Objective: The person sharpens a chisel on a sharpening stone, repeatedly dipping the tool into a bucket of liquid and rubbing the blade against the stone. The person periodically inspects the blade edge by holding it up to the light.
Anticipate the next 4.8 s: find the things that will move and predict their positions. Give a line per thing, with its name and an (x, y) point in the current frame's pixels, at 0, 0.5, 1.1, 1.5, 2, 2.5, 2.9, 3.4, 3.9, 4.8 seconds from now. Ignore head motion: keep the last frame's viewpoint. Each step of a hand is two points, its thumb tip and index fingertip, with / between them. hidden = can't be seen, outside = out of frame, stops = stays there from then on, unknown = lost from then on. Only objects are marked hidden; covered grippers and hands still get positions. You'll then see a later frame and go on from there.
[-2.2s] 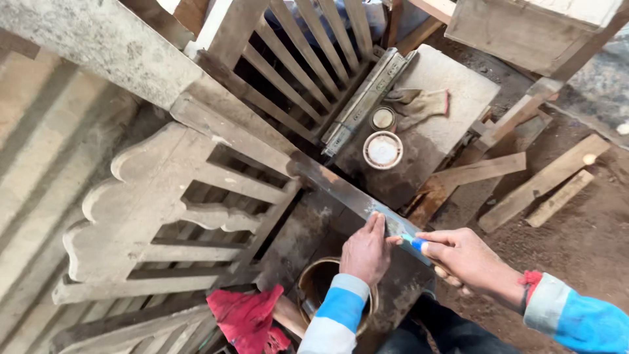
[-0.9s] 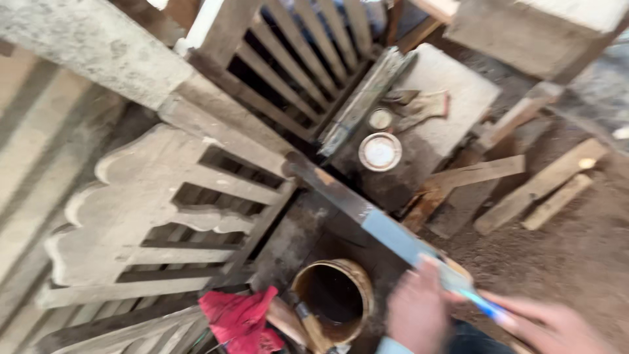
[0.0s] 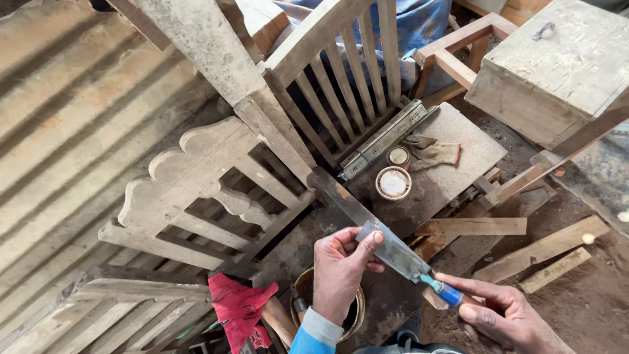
wide chisel with blue-banded wooden handle: (429, 280) (419, 276) (418, 263) (411, 268) (422, 259) (421, 258) (419, 262) (419, 271) stops
left hand: (378, 234)/(382, 234) (349, 223)/(369, 229) (387, 238)/(383, 222) (389, 242)/(383, 227) (383, 241)/(380, 218) (372, 234)/(376, 223) (361, 230)/(373, 222) (370, 233)/(374, 226) (373, 237)/(371, 226) (351, 234)/(373, 240)
right hand: (466, 308)/(445, 280) (456, 304)/(438, 275) (441, 276)/(418, 262) (432, 280)/(410, 266) (442, 278)/(431, 256) (441, 278)/(431, 253) (438, 279)/(428, 266) (437, 284)/(421, 271) stops

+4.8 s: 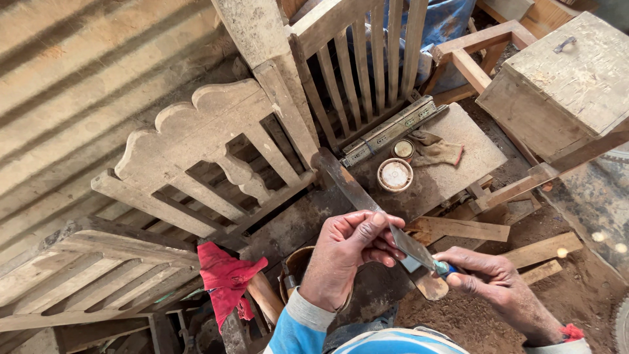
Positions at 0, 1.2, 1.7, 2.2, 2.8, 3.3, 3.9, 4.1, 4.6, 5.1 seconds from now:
wide chisel with blue-banded wooden handle: (436, 265) (417, 263) (381, 257) (428, 257) (421, 254) (425, 268) (436, 296) (434, 292) (432, 291) (437, 294)
left hand: (379, 214)/(398, 223) (322, 271)/(330, 274) (334, 248)/(347, 256) (399, 255)/(391, 233) (410, 259)/(396, 235) (414, 264)/(400, 237) (425, 288)/(407, 255) (418, 284)/(408, 256) (417, 282)/(408, 255) (421, 286)/(406, 254)
right hand: (450, 280)/(433, 263) (427, 277)/(429, 260) (392, 266)/(392, 251) (440, 269)/(443, 257) (436, 267)/(434, 258) (443, 285)/(439, 276) (435, 295)/(433, 287) (446, 315)/(445, 305) (439, 296)/(435, 282) (443, 306)/(439, 291)

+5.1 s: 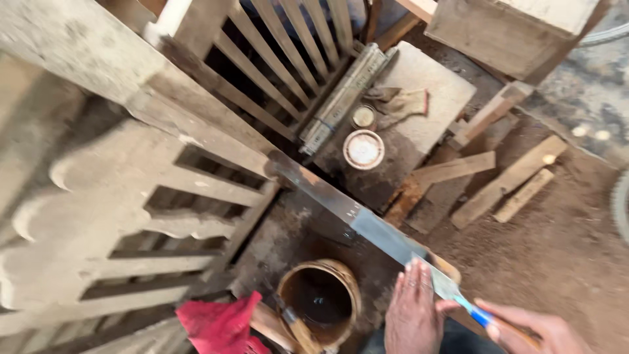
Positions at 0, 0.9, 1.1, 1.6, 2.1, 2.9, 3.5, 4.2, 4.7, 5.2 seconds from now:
wide chisel with blue-banded wooden handle: (465, 303) (427, 287) (432, 285) (445, 296) (459, 311) (421, 270) (422, 282) (471, 303) (479, 311) (476, 303)
left hand: (443, 296)/(414, 259) (408, 283)/(387, 251) (417, 285)/(397, 255) (414, 288)/(398, 256) (439, 303)/(414, 268) (407, 275)/(388, 244) (406, 274)/(387, 249) (434, 287)/(420, 254) (453, 298)/(426, 265) (442, 297)/(422, 263)
right hand: (477, 317)/(465, 296) (440, 300)/(431, 280) (445, 302)/(435, 281) (455, 310)/(444, 286) (462, 311)/(452, 288) (444, 294)/(433, 279) (440, 297)/(428, 280) (463, 282)/(454, 266) (488, 322)/(479, 299) (483, 317)/(473, 297)

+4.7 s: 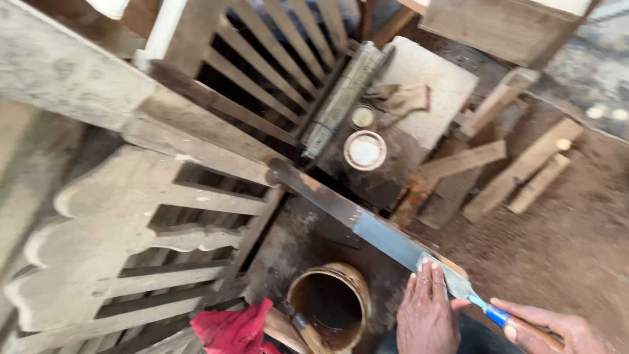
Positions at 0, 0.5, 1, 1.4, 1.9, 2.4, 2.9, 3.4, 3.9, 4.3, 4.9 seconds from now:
wide chisel with blue-banded wooden handle: (480, 302) (477, 294) (452, 280) (408, 227) (414, 230) (418, 230) (413, 233) (413, 239) (429, 241) (478, 297) (465, 293)
left hand: (453, 290)/(424, 258) (442, 289)/(421, 256) (430, 276)/(403, 246) (390, 242)/(381, 218) (404, 232)/(380, 207) (404, 232)/(382, 204) (399, 243)/(377, 214) (399, 244)/(382, 219) (409, 248)/(393, 219) (451, 283)/(418, 251) (440, 282)/(408, 249)
right hand: (490, 312)/(481, 289) (484, 308)/(475, 287) (464, 292)/(451, 272) (430, 248)/(422, 234) (435, 243)/(430, 229) (441, 247)/(436, 233) (436, 249)/(433, 234) (439, 256)/(431, 241) (444, 258)/(438, 243) (462, 275)/(452, 257) (445, 272)/(436, 253)

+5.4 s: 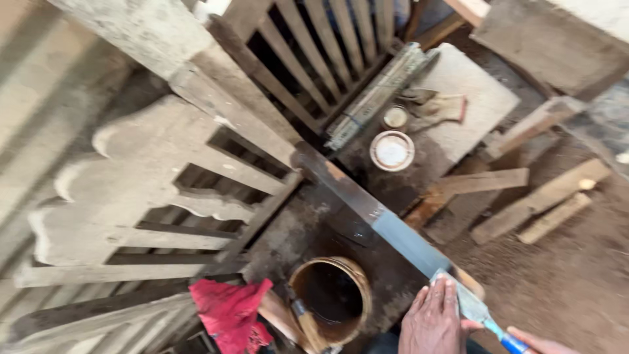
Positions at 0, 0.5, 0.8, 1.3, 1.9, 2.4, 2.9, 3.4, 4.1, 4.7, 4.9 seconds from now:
wide chisel with blue-banded wooden handle: (493, 327) (492, 326) (418, 255) (429, 260) (428, 269) (418, 262) (418, 264) (419, 250) (461, 295) (490, 311) (436, 254)
left hand: (467, 310)/(439, 271) (458, 302)/(433, 270) (409, 260)/(393, 233) (416, 263)/(399, 232) (415, 281)/(403, 258) (410, 267)/(389, 239) (406, 270)/(390, 238) (407, 258)/(388, 227) (437, 281)/(414, 252) (438, 286)/(428, 257) (408, 261)/(400, 235)
right hand: (467, 298)/(459, 278) (431, 268)/(423, 253) (441, 277)/(437, 261) (450, 281)/(448, 266) (448, 292)/(444, 273) (439, 287)/(437, 269) (435, 286)/(433, 272) (442, 272)/(440, 259) (487, 310)/(476, 287) (429, 250)/(418, 236) (417, 238)/(409, 229)

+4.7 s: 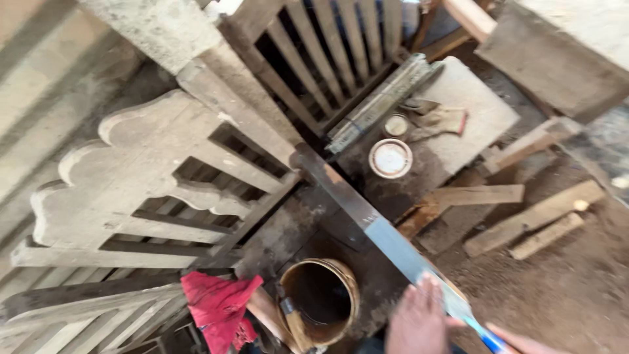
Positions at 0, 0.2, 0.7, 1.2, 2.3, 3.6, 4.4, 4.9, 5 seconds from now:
wide chisel with blue-banded wooden handle: (475, 325) (426, 266) (491, 353) outside (369, 308) outside (413, 300) (399, 306) (387, 303)
left hand: (427, 298)/(419, 269) (399, 271)/(394, 245) (442, 312)/(431, 279) (396, 311)/(418, 314) (349, 318)/(344, 289) (481, 335)/(483, 311) (326, 275)/(341, 265) (324, 263)/(336, 263) (315, 268)/(332, 269)
right hand: (420, 261)/(411, 247) (410, 249)/(403, 240) outside/(496, 331) outside/(487, 337) (397, 319)/(395, 307) outside/(534, 345) (427, 339)/(406, 290) (412, 305)/(388, 317) (402, 303)/(379, 316)

